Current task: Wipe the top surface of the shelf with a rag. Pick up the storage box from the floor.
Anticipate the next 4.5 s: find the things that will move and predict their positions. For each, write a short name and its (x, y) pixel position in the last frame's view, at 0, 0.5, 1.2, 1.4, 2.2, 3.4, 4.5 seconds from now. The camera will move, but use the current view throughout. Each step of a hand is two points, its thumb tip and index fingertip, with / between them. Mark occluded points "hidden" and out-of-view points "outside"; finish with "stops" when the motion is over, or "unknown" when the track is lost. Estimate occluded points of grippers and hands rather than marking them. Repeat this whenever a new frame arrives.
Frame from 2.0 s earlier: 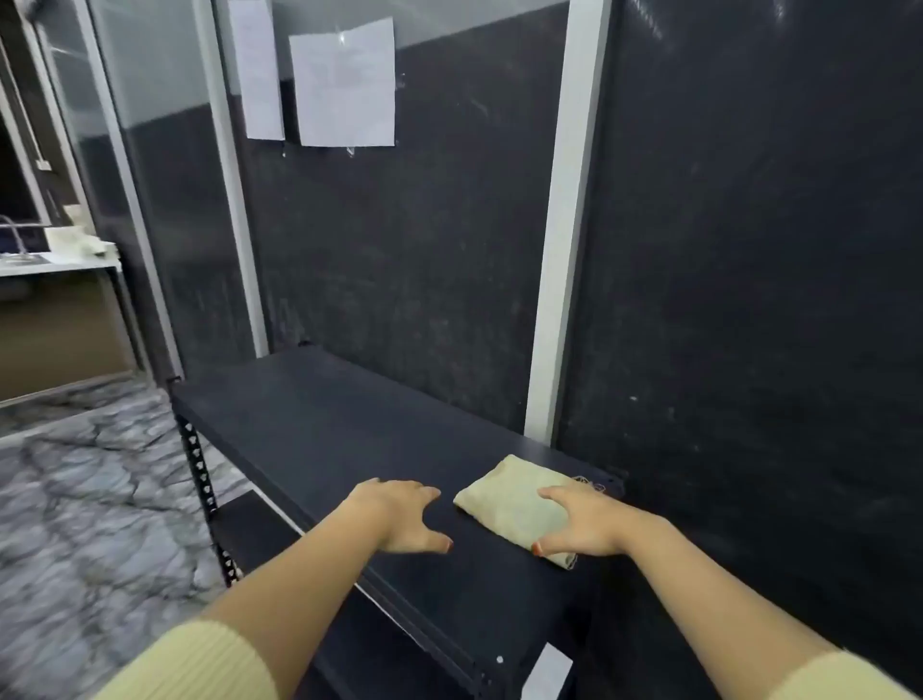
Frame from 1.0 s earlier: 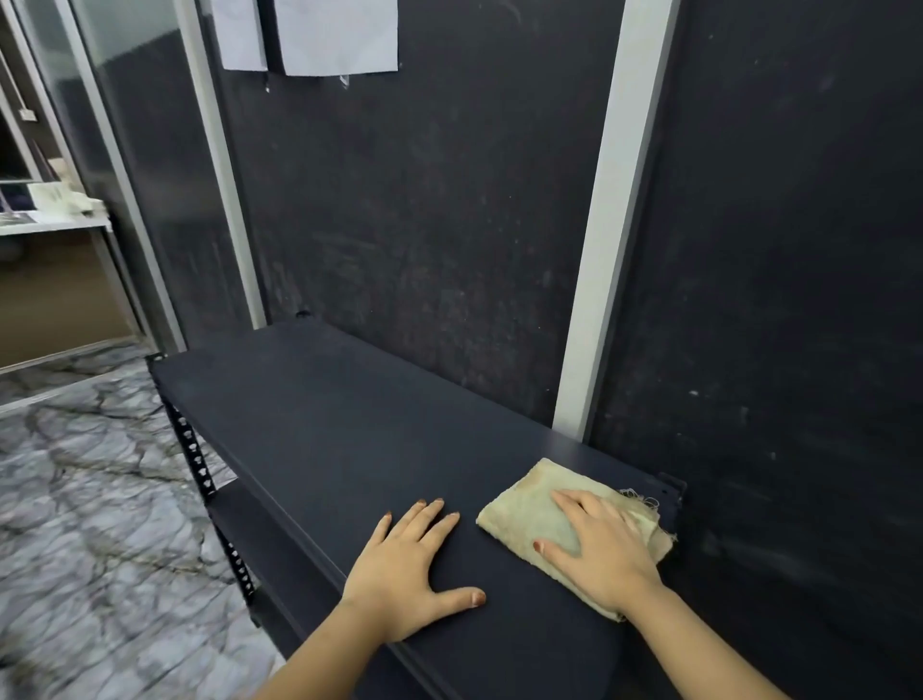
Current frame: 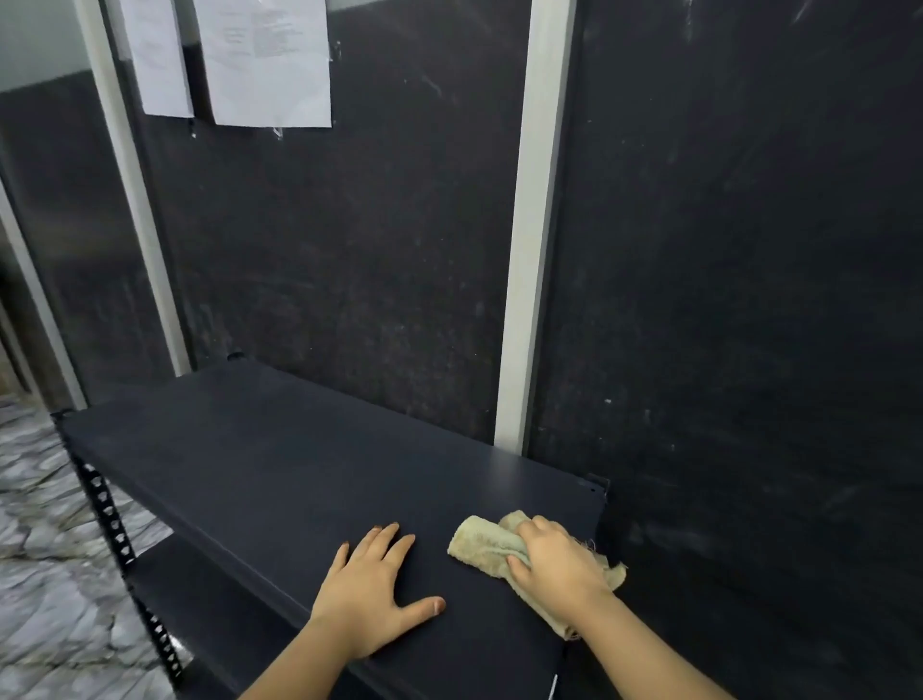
pale green rag: (516, 556) (590, 553) (837, 655) outside outside outside outside
left hand: (452, 598)/(415, 525) (509, 580)/(492, 515) (701, 629)/(682, 557) (728, 663)/(717, 590) outside outside outside
right hand: (507, 544)/(513, 527) (600, 536)/(603, 525) (861, 642)/(876, 642) outside outside outside outside

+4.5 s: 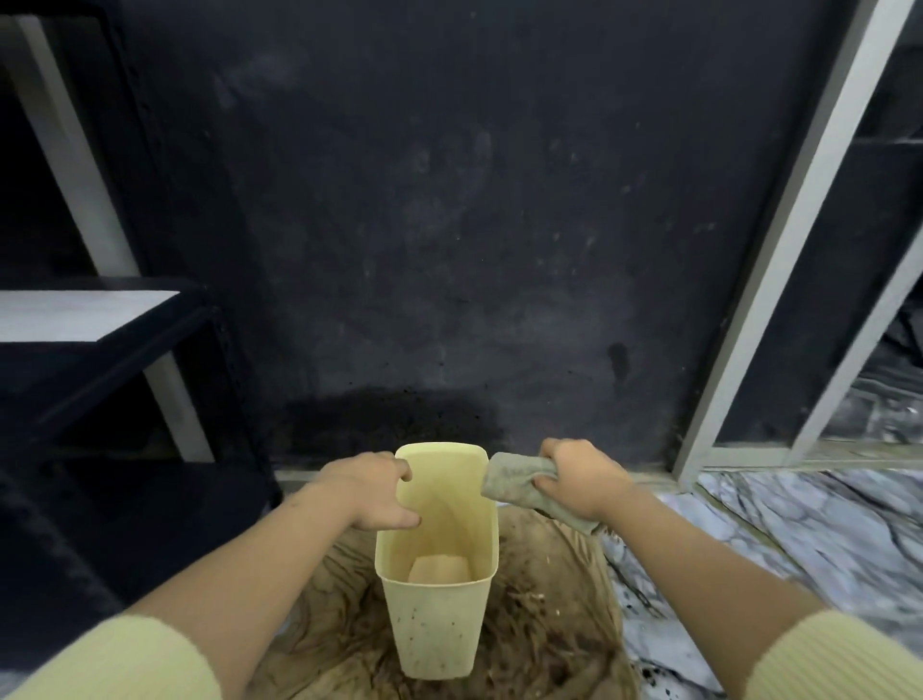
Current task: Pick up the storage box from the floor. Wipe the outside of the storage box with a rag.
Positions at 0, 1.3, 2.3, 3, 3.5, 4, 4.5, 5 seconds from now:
pale green rag: (531, 486) (489, 572) (452, 583) (457, 580) (497, 602) (497, 621) (442, 593) (481, 572)
pale yellow plastic storage box: (438, 560) (412, 551) (373, 568) (416, 564) (407, 575) (408, 579) (413, 573) (430, 583)
left hand: (422, 515)/(414, 468) (472, 562)/(464, 532) (397, 568)/(410, 559) (426, 560)/(439, 558) (401, 583)/(414, 573) (407, 591)/(416, 574) (398, 543)/(403, 557) (408, 567)/(410, 582)
right hand: (535, 471)/(547, 464) (484, 563)/(485, 566) (456, 570)/(449, 558) (456, 581)/(451, 571) (504, 600)/(503, 596) (499, 626)/(508, 619) (441, 594)/(442, 583) (488, 565)/(487, 547)

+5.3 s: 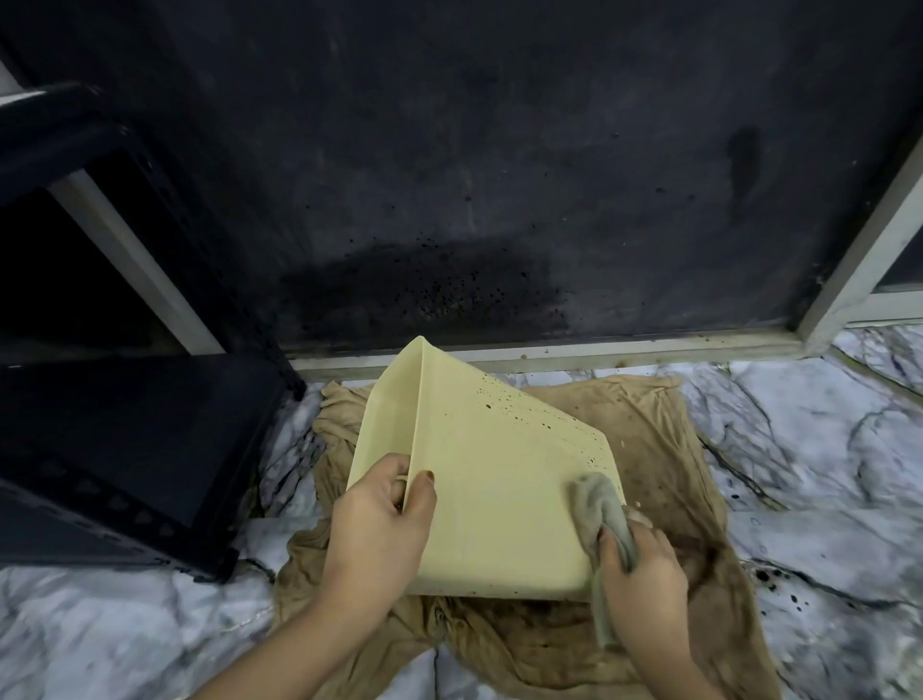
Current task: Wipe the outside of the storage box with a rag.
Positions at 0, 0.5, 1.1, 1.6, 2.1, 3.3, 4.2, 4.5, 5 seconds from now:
pale green rag: (600, 527) (513, 460) (607, 539) (517, 454) (569, 542) (498, 506) (603, 500) (612, 549) (507, 470)
left hand: (422, 468)/(429, 486) (439, 476)/(449, 489) (422, 479)/(438, 482) (429, 470)/(444, 463) (431, 465)/(418, 482) (441, 475)/(440, 500) (456, 477)/(462, 465) (443, 477)/(450, 433) (446, 423)/(436, 440)
right hand: (605, 539)/(614, 531) (521, 457)/(517, 438) (613, 549)/(624, 546) (531, 448)/(524, 425) (570, 551)/(573, 536) (502, 517)/(493, 506) (609, 504)/(615, 491) (611, 556)/(616, 550) (512, 481)/(504, 467)

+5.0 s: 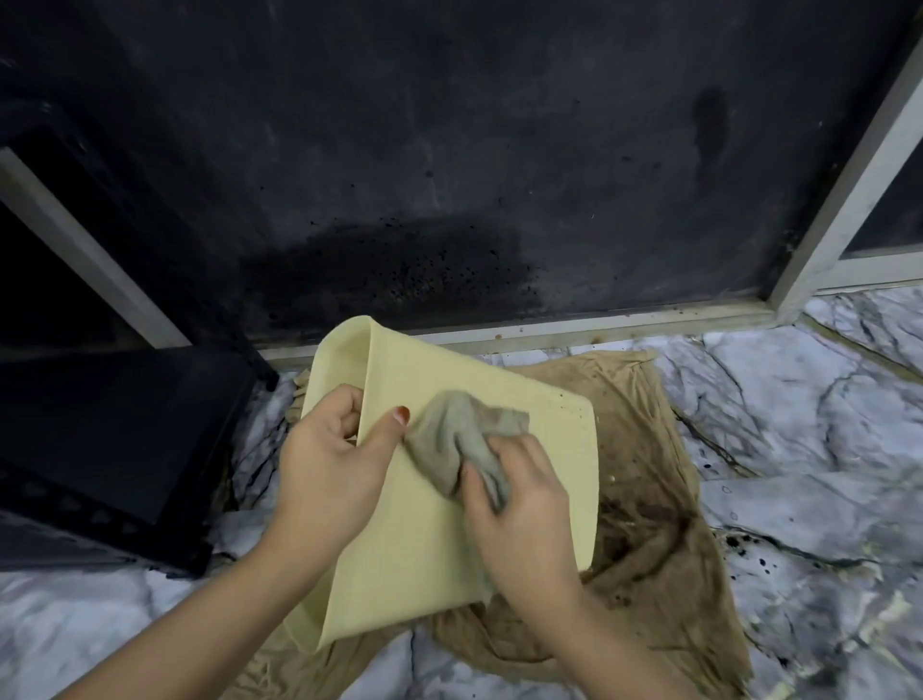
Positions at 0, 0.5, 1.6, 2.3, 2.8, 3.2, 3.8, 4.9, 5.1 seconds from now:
pale green rag: (464, 450) (553, 423) (589, 419) (543, 520) (536, 396) (610, 435) (491, 391) (472, 421) (487, 407)
pale yellow plastic storage box: (440, 476) (443, 489) (445, 504) (444, 512) (437, 499) (438, 494) (452, 489) (456, 464) (452, 466)
left hand: (398, 405)/(390, 423) (393, 434)/(390, 447) (418, 452)/(420, 434) (405, 403)/(409, 425) (432, 422)/(431, 419) (421, 416)/(424, 410) (441, 434)/(438, 414) (437, 418)/(442, 428) (426, 424)/(434, 430)
right hand: (469, 461)/(462, 448) (562, 418)/(566, 414) (593, 411)/(594, 429) (542, 526)/(545, 512) (544, 383)/(544, 398) (616, 430)/(619, 452) (499, 377)/(509, 410) (485, 419)/(471, 415) (501, 399)/(496, 407)

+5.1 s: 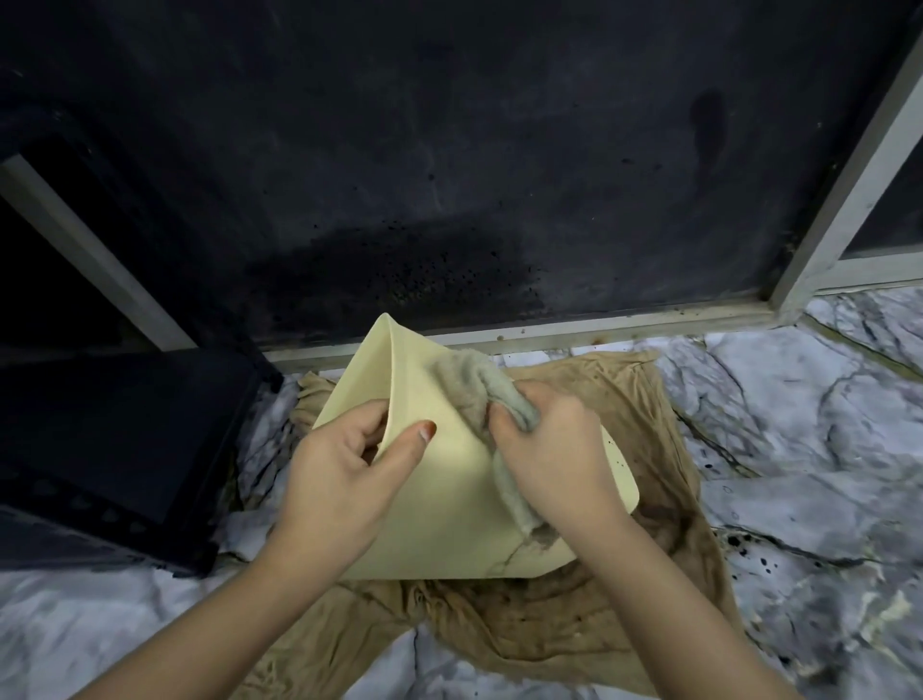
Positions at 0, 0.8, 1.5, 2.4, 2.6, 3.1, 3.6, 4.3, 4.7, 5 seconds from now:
pale green rag: (487, 407) (470, 429) (596, 460) (511, 402) (591, 438) (426, 421) (577, 420) (614, 486) (441, 441) (547, 426)
pale yellow plastic storage box: (453, 465) (451, 470) (455, 466) (450, 449) (449, 453) (443, 459) (430, 468) (442, 496) (433, 502) (429, 498)
left hand: (427, 423)/(435, 430) (425, 437)/(426, 438) (403, 408)/(411, 382) (396, 419)/(418, 419) (374, 417)/(393, 414) (401, 425)/(411, 424) (375, 461)/(390, 460) (372, 387)/(379, 414) (391, 404)/(398, 428) (377, 412)/(386, 434)
right hand: (501, 399)/(496, 407) (479, 428)/(469, 438) (600, 460)/(602, 472) (524, 393)/(517, 393) (599, 437)/(605, 456) (433, 428)/(427, 423) (582, 416)/(591, 432) (612, 494)/(626, 480) (445, 453)/(439, 437) (554, 420)/(556, 426)

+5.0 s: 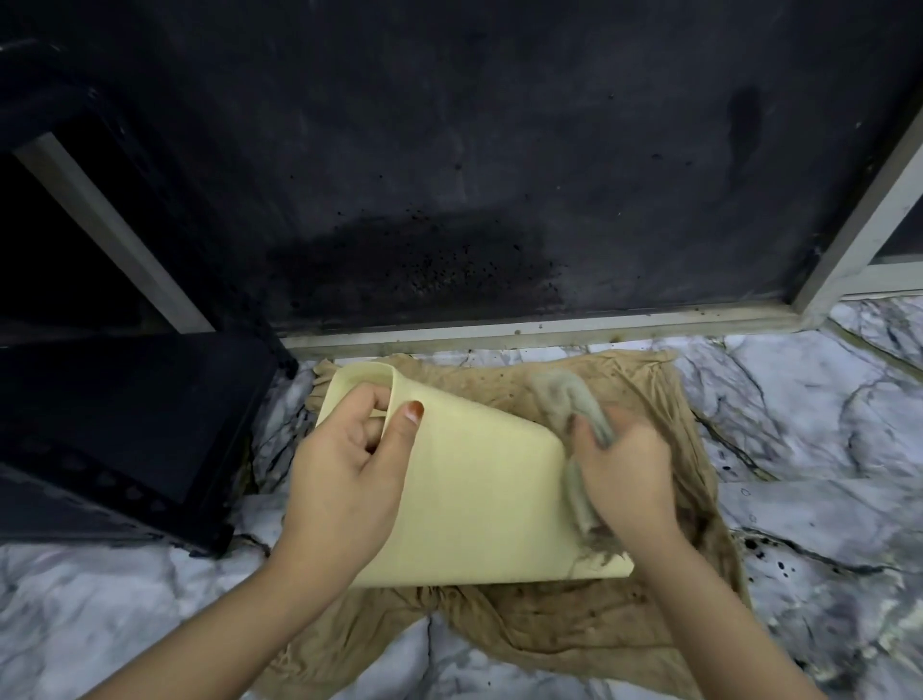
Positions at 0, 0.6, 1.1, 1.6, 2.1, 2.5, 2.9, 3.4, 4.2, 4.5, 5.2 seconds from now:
pale green rag: (574, 420) (506, 435) (554, 444) (577, 482) (528, 455) (604, 511) (467, 442) (583, 520) (459, 439) (538, 454) (461, 471)
left hand: (413, 398)/(422, 421) (429, 411)/(434, 424) (404, 410)/(404, 420) (382, 391)/(372, 426) (434, 447)/(412, 476) (398, 439)/(386, 470) (428, 472)/(402, 491) (407, 513)/(391, 523) (419, 465)/(396, 512) (414, 471)/(394, 509) (418, 477)/(398, 518)
right hand: (582, 414)/(582, 421) (511, 442)/(506, 431) (560, 446)/(562, 437) (576, 491)/(583, 480) (539, 445)/(542, 470) (612, 513)/(610, 526) (478, 439)/(471, 454) (595, 525)/(592, 514) (468, 438)/(461, 426) (552, 451)/(547, 451) (467, 478)/(458, 460)

